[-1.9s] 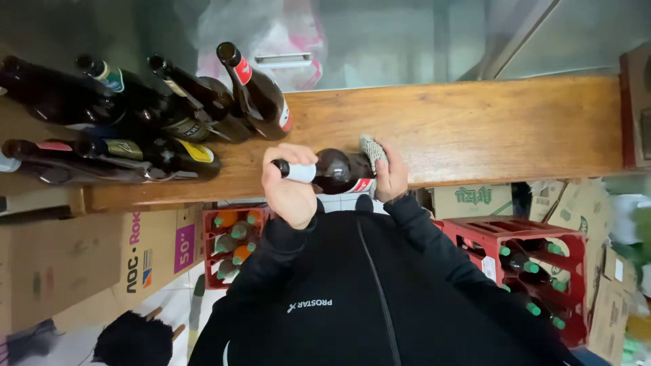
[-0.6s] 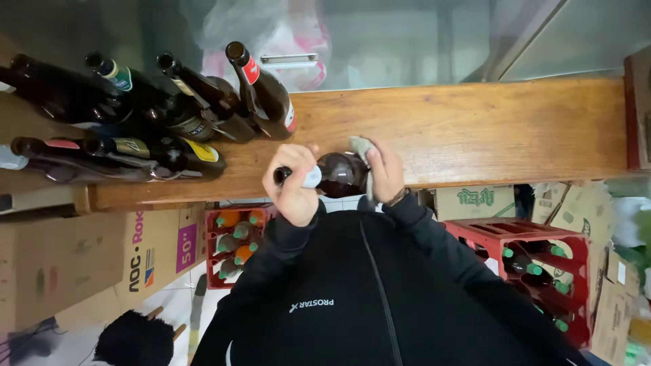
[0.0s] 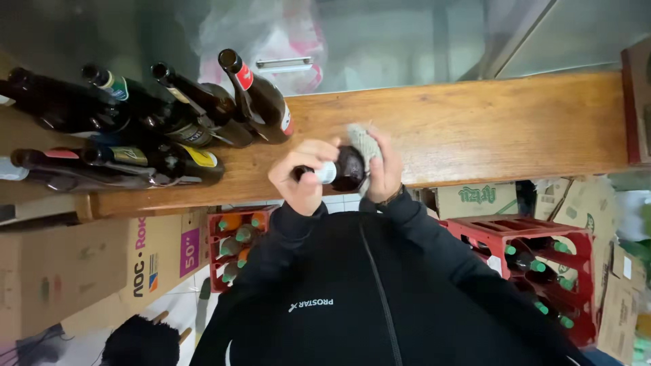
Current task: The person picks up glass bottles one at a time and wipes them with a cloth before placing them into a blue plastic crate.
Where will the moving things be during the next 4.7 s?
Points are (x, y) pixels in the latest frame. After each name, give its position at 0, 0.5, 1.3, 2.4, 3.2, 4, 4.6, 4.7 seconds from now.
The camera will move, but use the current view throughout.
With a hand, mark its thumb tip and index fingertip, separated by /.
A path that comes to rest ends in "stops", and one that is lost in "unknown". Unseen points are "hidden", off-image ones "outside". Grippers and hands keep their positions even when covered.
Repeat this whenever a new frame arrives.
brown bottle with white neck label: (341, 170) (339, 174) (334, 171) (341, 179) (335, 168) (309, 179) (425, 216) (444, 225)
grey woven cloth: (363, 145) (373, 156) (366, 153) (361, 152) (383, 175) (375, 152) (353, 150) (353, 150)
left hand: (316, 183)/(325, 168) (285, 167)/(303, 180) (297, 176)/(311, 169) (313, 191)/(310, 203) (279, 182)/(281, 196) (281, 174)/(277, 198) (450, 223)/(419, 230) (477, 234)/(446, 237)
right hand: (373, 156)/(364, 128) (386, 157)/(376, 139) (372, 165)/(367, 133) (376, 158)/(362, 132) (395, 133)/(373, 135) (365, 168)/(389, 122) (409, 244)/(406, 180) (414, 253)/(420, 180)

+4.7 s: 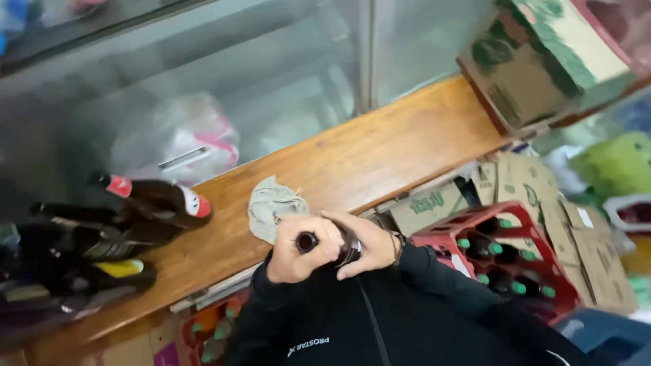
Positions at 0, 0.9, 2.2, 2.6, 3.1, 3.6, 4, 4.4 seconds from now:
brown bottle with white neck label: (340, 245) (414, 351) outside outside outside outside outside (618, 360)
left hand: (343, 243)/(328, 256) outside/(426, 315) outside outside outside/(645, 361) outside/(634, 358) outside/(631, 354) outside/(627, 352)
right hand: (338, 280)/(320, 213) outside/(440, 339) outside outside outside outside outside (613, 364)/(629, 359)

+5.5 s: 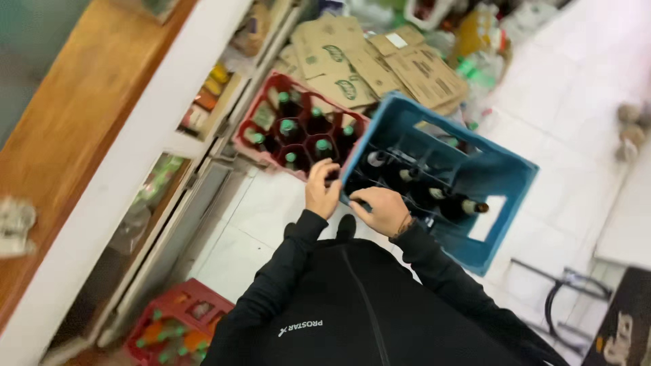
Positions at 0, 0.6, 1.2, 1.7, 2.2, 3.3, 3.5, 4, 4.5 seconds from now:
grey woven cloth: (14, 226) (14, 226) (14, 226) (14, 226) (14, 226) (14, 226) (14, 226) (15, 220) outside
left hand: (339, 182)/(339, 167) (237, 249)/(237, 238) (158, 306)/(156, 297) (121, 289)/(120, 282) (54, 279)/(56, 273) outside outside outside outside
right hand: (350, 202)/(349, 198) (233, 255)/(232, 252) (156, 315)/(156, 314) (101, 306)/(103, 303) (40, 276)/(43, 274) (0, 252)/outside (6, 250)/outside (17, 253)/(1, 228) outside

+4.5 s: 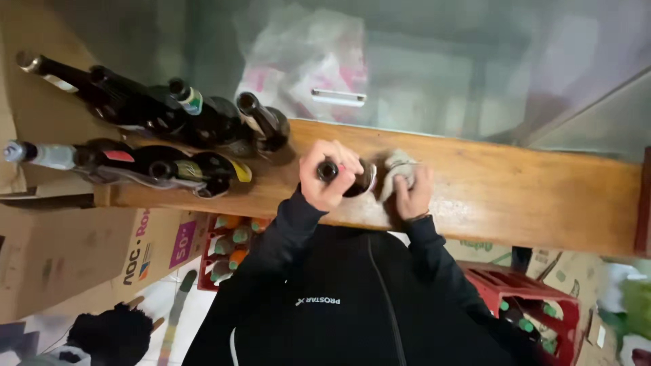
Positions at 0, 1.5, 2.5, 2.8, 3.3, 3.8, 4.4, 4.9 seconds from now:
brown bottle with red neck label: (351, 176) (370, 193) (364, 202) (368, 198) (371, 199) (372, 198) (373, 204) (370, 211)
grey woven cloth: (398, 173) (410, 198) (406, 190) (391, 193) (399, 192) (397, 196) (400, 193) (402, 208)
left hand: (356, 166)/(339, 171) (335, 186)/(361, 184) (356, 197)/(360, 197) (383, 190)/(378, 210) (389, 201)/(373, 197) (377, 195)/(364, 215) (376, 218)/(360, 225) (361, 242)/(350, 245)
right hand: (396, 175)/(404, 172) (407, 212)/(413, 197) (411, 193)/(403, 174) (402, 203)/(389, 172) (406, 209)/(406, 176) (411, 202)/(399, 172) (414, 190)/(399, 169) (403, 180)/(385, 176)

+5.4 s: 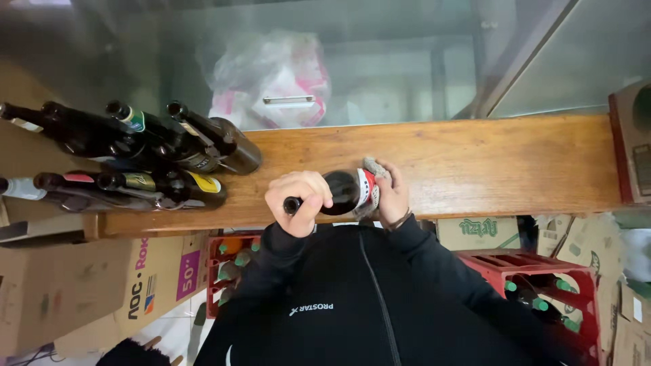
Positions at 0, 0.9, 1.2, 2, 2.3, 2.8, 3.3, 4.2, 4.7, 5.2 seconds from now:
brown bottle with red neck label: (337, 193) (372, 209) (398, 218) (386, 279) (402, 328) outside outside outside outside outside
left hand: (323, 192)/(314, 213) (405, 192)/(389, 206) (449, 237)/(431, 195) (352, 299)/(408, 249) (369, 334)/(435, 311) outside outside outside outside outside
right hand: (378, 176)/(378, 158) (359, 240)/(356, 188) (374, 254)/(378, 196) (351, 295)/(402, 254) (367, 334)/(434, 316) outside outside outside outside outside

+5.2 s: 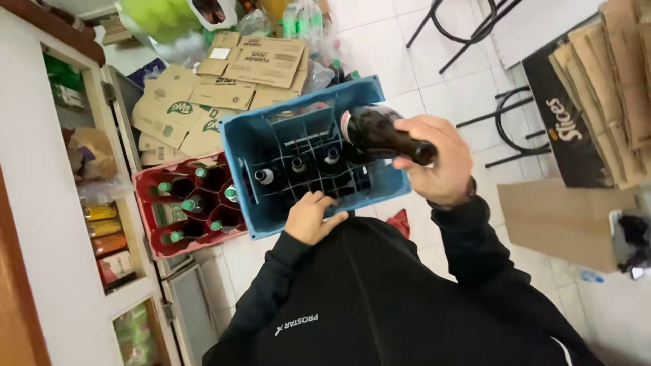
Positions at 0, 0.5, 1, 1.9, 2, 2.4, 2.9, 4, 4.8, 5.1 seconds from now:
brown bottle with red neck label: (379, 134) (372, 97) (362, 98) (352, 114) (353, 113) (353, 113) (353, 113) hidden hidden hidden
left hand: (346, 215)/(333, 208) (343, 188)/(330, 204) (339, 181)/(328, 200) (336, 182)/(326, 197) (335, 183)/(325, 197) (332, 182)/(324, 197) (305, 223)/(300, 220) outside outside outside
right hand: (391, 166)/(411, 133) (369, 115)/(375, 89) (361, 101)/(363, 83) (357, 116)/(352, 110) (355, 117)/(352, 109) (362, 156)/(362, 156) (334, 182)/(335, 181) outside outside outside

